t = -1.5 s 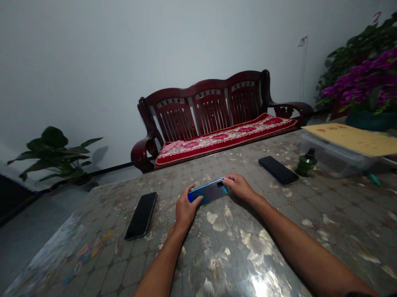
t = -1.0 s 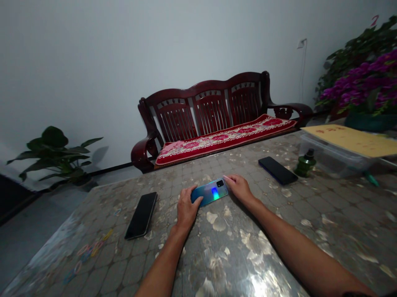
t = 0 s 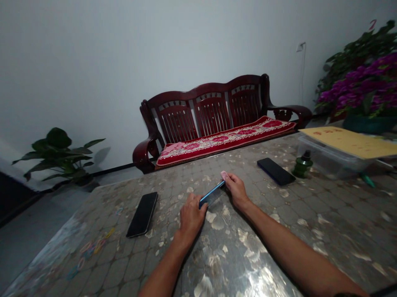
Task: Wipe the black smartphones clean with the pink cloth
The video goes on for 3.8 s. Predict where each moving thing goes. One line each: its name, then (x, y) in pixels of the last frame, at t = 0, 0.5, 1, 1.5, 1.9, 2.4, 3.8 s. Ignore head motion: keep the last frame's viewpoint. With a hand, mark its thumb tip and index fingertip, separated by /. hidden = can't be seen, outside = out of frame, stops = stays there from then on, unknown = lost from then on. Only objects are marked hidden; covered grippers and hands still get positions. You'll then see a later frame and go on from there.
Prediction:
smartphone with iridescent blue back: (212, 193) (218, 199) (215, 196) (208, 185) (205, 186) (206, 188) hidden
small pink cloth: (224, 175) (227, 174) (217, 172) (211, 171) (204, 186) (204, 173) (200, 200)
left hand: (204, 204)/(205, 199) (211, 210)/(217, 195) (218, 209)/(214, 188) (204, 188)/(213, 178) (198, 188)/(212, 181) (197, 189)/(209, 182) unknown
right hand: (224, 173)/(222, 178) (228, 172)/(224, 174) (219, 175)/(215, 172) (216, 173)/(208, 172) (208, 191)/(201, 187) (208, 177)/(201, 174) (203, 203)/(198, 200)

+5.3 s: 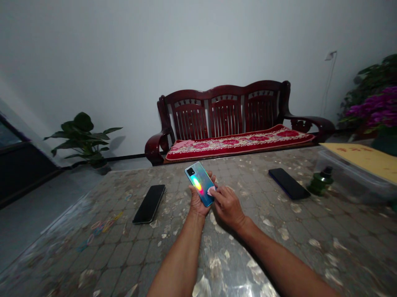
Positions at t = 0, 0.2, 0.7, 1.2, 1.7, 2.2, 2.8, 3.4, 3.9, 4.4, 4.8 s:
smartphone with iridescent blue back: (202, 184) (201, 183) (203, 184) (218, 195) (222, 198) (225, 201) (232, 198) (227, 200) (226, 197) (225, 198) (223, 198)
small pink cloth: (212, 191) (204, 200) (202, 204) (232, 165) (219, 168) (225, 171) (232, 176) (236, 184) (237, 184) (235, 186) (229, 189)
left hand: (192, 182)/(204, 172) (189, 182)/(203, 173) (191, 182)/(206, 174) (216, 193)/(227, 188) (222, 190)/(230, 193) (226, 193)/(227, 190) (238, 220)/(227, 195) (217, 216)/(221, 196) (214, 210)/(218, 191) stops
right hand: (215, 198)/(208, 194) (209, 204)/(203, 201) (208, 208)/(202, 206) (231, 169)/(228, 167) (221, 170)/(216, 169) (224, 171)/(221, 170) (232, 178)/(230, 177) (234, 183)/(234, 187) (237, 184)/(234, 186) (238, 186)/(234, 187) (231, 191)/(229, 192)

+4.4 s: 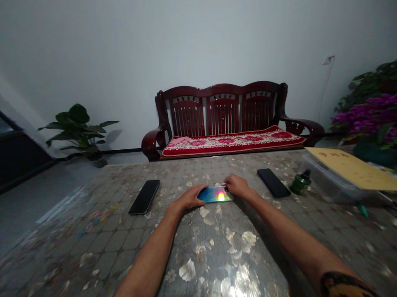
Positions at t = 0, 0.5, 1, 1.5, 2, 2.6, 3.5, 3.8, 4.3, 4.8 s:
smartphone with iridescent blue back: (215, 194) (213, 194) (212, 195) (214, 194) (215, 193) (218, 191) (216, 186) (212, 185) stops
small pink cloth: (225, 184) (219, 186) (214, 188) (225, 189) (226, 189) (229, 187) (227, 177) (220, 178) stops
left hand: (205, 204)/(209, 188) (206, 204)/(208, 186) (208, 203)/(206, 182) (208, 203)/(206, 183) (209, 203)/(209, 192) (210, 200)/(210, 193) (209, 191)/(208, 191) (206, 189)/(207, 190) (203, 189)/(203, 192) (201, 189)/(202, 190)
right hand: (228, 184)/(224, 185) (221, 188)/(219, 189) (214, 192)/(212, 192) (225, 197)/(219, 196) (230, 195)/(225, 194) (232, 192)/(227, 190) (229, 183)/(223, 179) (221, 184)/(216, 180) stops

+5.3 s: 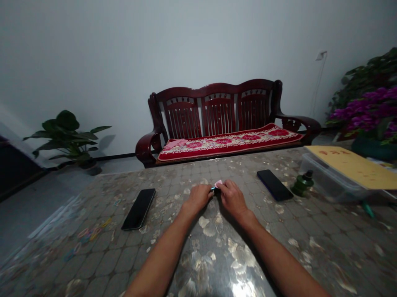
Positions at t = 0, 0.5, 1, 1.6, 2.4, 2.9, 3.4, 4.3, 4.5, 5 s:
smartphone with iridescent blue back: (213, 191) (214, 187) (214, 191) (213, 201) stops
small pink cloth: (218, 183) (225, 177) (226, 171) (218, 177) (211, 181) (210, 179) (211, 190) (205, 190) (207, 185) (213, 186)
left hand: (211, 193)/(211, 193) (209, 192)/(210, 194) (210, 193)/(210, 195) (212, 203)/(208, 186) (211, 225)/(214, 205) (211, 225)/(213, 207) stops
right hand: (222, 190)/(216, 186) (226, 181)/(221, 177) (226, 174)/(222, 170) (212, 180)/(213, 180) (212, 183)/(207, 182) (214, 182)/(208, 181) (213, 192)/(210, 193) (207, 192)/(204, 193) (209, 187)/(206, 188) (215, 188)/(212, 190)

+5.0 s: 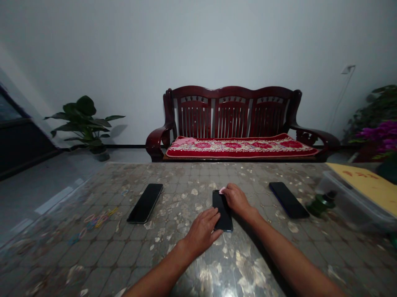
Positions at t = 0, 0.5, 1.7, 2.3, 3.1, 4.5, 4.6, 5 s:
small pink cloth: (222, 191) (222, 193) (217, 195) (213, 194) (216, 194) (221, 190) (220, 194) (219, 193)
right hand: (224, 193)/(220, 194) (224, 195)/(219, 197) (221, 197)/(215, 198) (217, 196)/(212, 196) (220, 197)/(215, 199) (225, 193)/(219, 194) (225, 197)/(219, 198) (224, 196)/(218, 197)

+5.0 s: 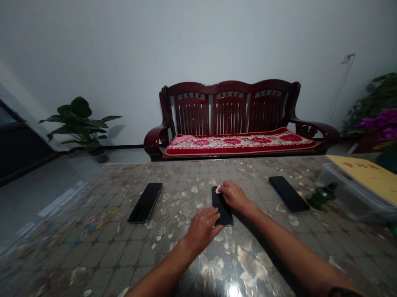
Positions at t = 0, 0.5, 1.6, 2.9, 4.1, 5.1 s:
small pink cloth: (219, 190) (216, 194) (223, 206) (233, 187) (230, 194) (217, 199)
left hand: (221, 226)/(221, 217) (221, 224)/(222, 217) (223, 219)/(220, 217) (209, 201)/(228, 191) (209, 218)/(209, 203) (213, 219)/(210, 205)
right hand: (224, 192)/(218, 194) (220, 199)/(215, 201) (231, 208)/(222, 210) (236, 190)/(231, 189) (234, 198)/(228, 196) (222, 204)/(217, 203)

